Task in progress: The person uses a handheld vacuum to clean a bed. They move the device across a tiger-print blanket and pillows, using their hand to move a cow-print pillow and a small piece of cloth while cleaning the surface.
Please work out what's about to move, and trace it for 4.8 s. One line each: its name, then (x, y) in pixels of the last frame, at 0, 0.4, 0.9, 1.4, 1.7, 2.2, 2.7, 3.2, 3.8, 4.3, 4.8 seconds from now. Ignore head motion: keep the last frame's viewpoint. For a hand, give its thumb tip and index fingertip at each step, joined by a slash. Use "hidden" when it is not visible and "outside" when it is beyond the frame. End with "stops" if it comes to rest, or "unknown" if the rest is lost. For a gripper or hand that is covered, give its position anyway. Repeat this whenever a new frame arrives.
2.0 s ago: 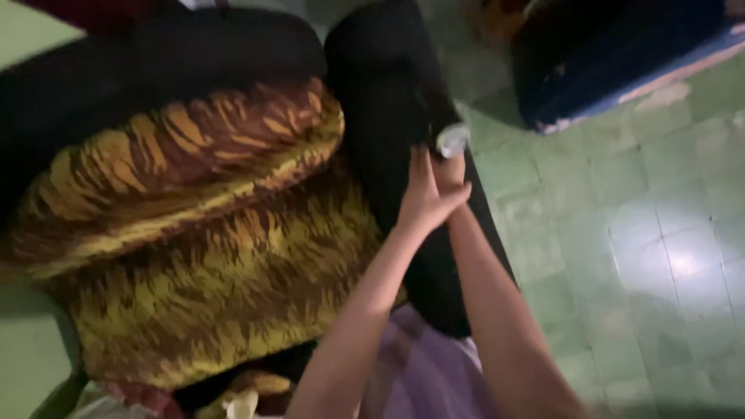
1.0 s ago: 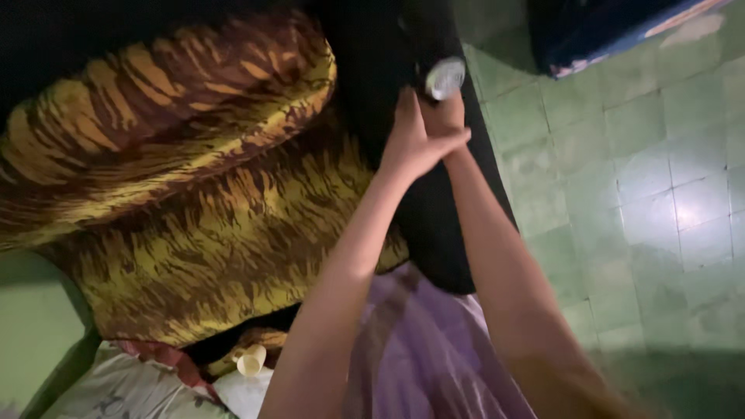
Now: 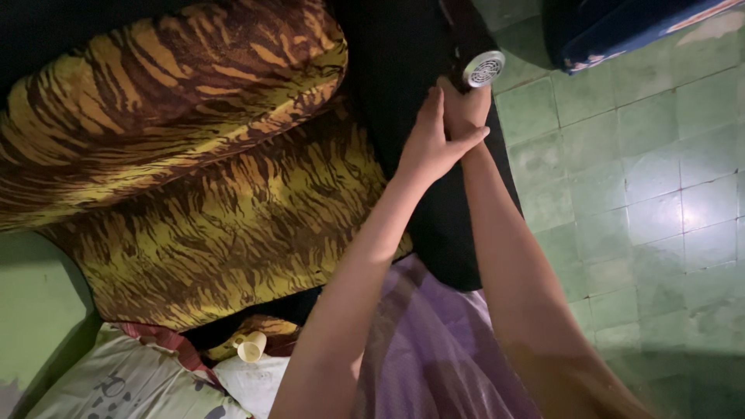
black handheld vacuum with silver vent cap: (470, 52) (461, 42) (457, 57) (442, 31) (414, 12) (432, 89) (474, 158) (467, 194) (475, 197) (481, 186) (479, 214)
left hand: (485, 131)/(436, 84) (481, 119)/(429, 75) (482, 128)/(429, 79) (476, 103)/(418, 61) (454, 77)/(401, 50) (468, 158)/(421, 118) (463, 212)/(449, 184) unknown
right hand: (439, 82)/(454, 71) (438, 70)/(451, 61) (434, 82)/(447, 62) (423, 63)/(439, 51) (401, 42)/(419, 13) (423, 117)/(435, 102) (464, 186)/(476, 181) (450, 225)/(471, 212) (462, 230)/(480, 220) (459, 213)/(479, 199) (455, 224)/(475, 217)

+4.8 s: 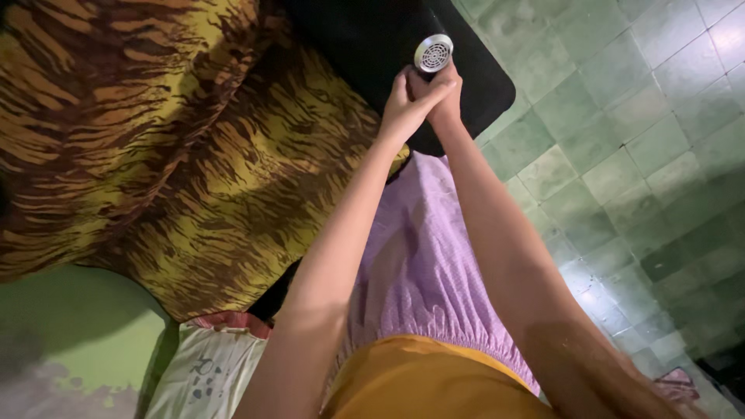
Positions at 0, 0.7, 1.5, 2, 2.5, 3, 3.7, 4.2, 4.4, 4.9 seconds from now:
black handheld vacuum with silver vent cap: (425, 45) (441, 82) (489, 92) (495, 85) (508, 82) (509, 55) (504, 91) (503, 102) (505, 131) (493, 115)
left hand: (449, 85)/(413, 63) (466, 123)/(446, 101) (505, 148)/(477, 118) (509, 142)/(479, 111) (528, 137)/(480, 105) (531, 112)/(491, 83) (536, 148)/(510, 112) (533, 158)/(508, 124) (529, 181)/(495, 136) (522, 166)/(495, 128)
right hand: (408, 70)/(428, 57) (432, 105)/(448, 92) (471, 119)/(489, 115) (476, 114)/(497, 105) (485, 105)/(495, 96) (488, 87)/(496, 83) (484, 119)/(490, 113) (484, 128)/(490, 123) (488, 149)/(491, 137) (477, 136)/(485, 128)

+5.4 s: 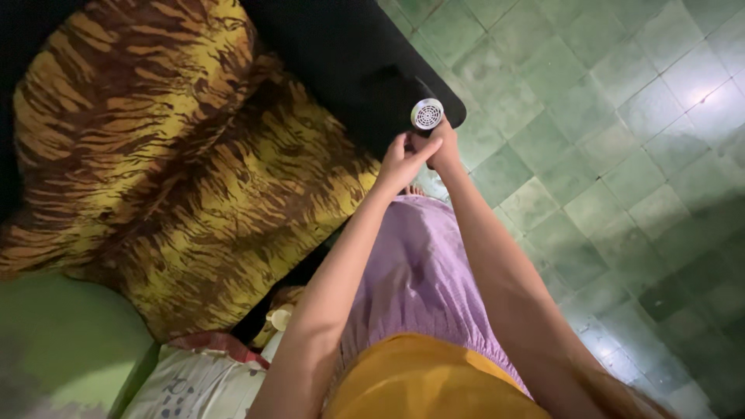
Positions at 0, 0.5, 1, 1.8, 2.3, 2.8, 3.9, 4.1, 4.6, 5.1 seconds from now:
black handheld vacuum with silver vent cap: (419, 104) (421, 103) (423, 102) (424, 90) (425, 90) (420, 89) (411, 130) (397, 114) (359, 107) (364, 120)
left hand: (436, 145)/(412, 135) (513, 122)/(502, 52) unknown
right hand: (413, 134)/(433, 115) (419, 109)/(430, 89) (418, 129)/(430, 106) (419, 114)/(435, 95) (412, 113)/(427, 99) (408, 112)/(424, 93) (411, 158)/(425, 149) (397, 143)/(409, 133) (364, 137)/(377, 130) (365, 148)/(381, 126)

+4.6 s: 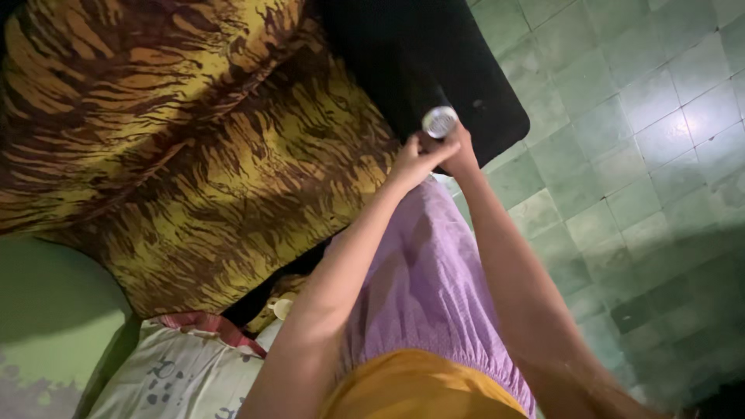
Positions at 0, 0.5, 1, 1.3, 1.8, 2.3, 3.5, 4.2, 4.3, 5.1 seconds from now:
black handheld vacuum with silver vent cap: (428, 105) (430, 121) (398, 134) (398, 139) (396, 131) (393, 124) (416, 121) (473, 160) (479, 143) (519, 122)
left hand: (455, 149)/(431, 137) (453, 163)/(435, 153) (425, 171)/(417, 161) (422, 176)/(414, 164) (419, 172)/(411, 167) (419, 160)/(411, 149) (438, 162)/(424, 154) (479, 205)/(467, 188) (492, 189)/(479, 170) (526, 167)/(507, 145)
right hand: (423, 138)/(436, 131) (424, 151)/(443, 128) (412, 162)/(418, 138) (412, 163)/(417, 138) (417, 157)/(417, 136) (416, 147)/(415, 129) (434, 147)/(438, 128) (458, 185)/(489, 163) (460, 170)/(484, 155) (492, 150)/(503, 144)

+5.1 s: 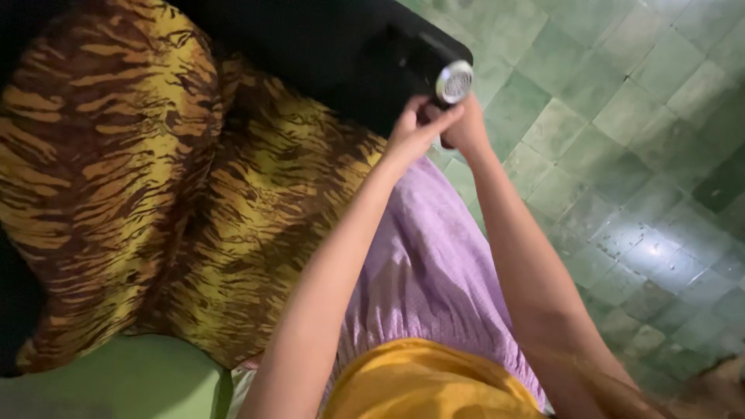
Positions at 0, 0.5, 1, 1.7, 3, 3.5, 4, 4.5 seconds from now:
black handheld vacuum with silver vent cap: (438, 69) (433, 61) (457, 70) (490, 67) outside outside outside (348, 39)
left hand: (457, 113)/(438, 97) (447, 99)/(436, 85) (467, 111)/(454, 99) (502, 103)/(494, 98) (422, 94)/(414, 86) (389, 83)/(383, 77) (361, 76)/(357, 71) (330, 86)/(327, 84)
right hand: (427, 108)/(438, 96) (424, 98)/(437, 85) (445, 107)/(451, 93) (478, 102)/(488, 89) (529, 15)/(531, 17) (456, 35)/(468, 21) (390, 42)/(401, 38) (362, 72)/(359, 35)

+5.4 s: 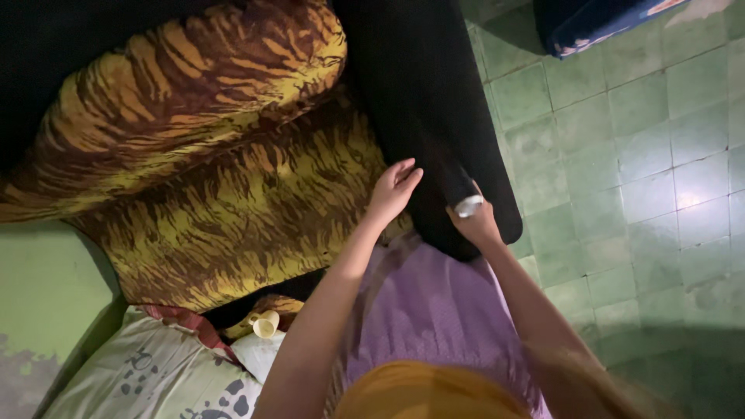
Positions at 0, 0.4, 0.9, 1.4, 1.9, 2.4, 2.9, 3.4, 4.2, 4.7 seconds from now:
black handheld vacuum with silver vent cap: (454, 182) (412, 139) (409, 127) (339, 107) (336, 97) (324, 94) (329, 103) (328, 73) (188, 66) (360, 7)
left hand: (418, 172)/(411, 160) (388, 128)/(373, 115) (359, 153)/(350, 141) (324, 169)/(327, 153) (315, 176)/(318, 156) (291, 182)/(294, 158) (285, 183)/(288, 156) (274, 187)/(276, 160) (226, 186)/(226, 161) (271, 151)/(271, 129)
right hand: (446, 204)/(465, 173) (417, 171)/(436, 135) (408, 155)/(432, 121) (330, 141)/(335, 129) (316, 127)/(322, 119) (303, 123)/(310, 118) (310, 127)/(317, 122) (307, 107)/(311, 106) (229, 87)/(212, 30) (377, 43)/(389, 3)

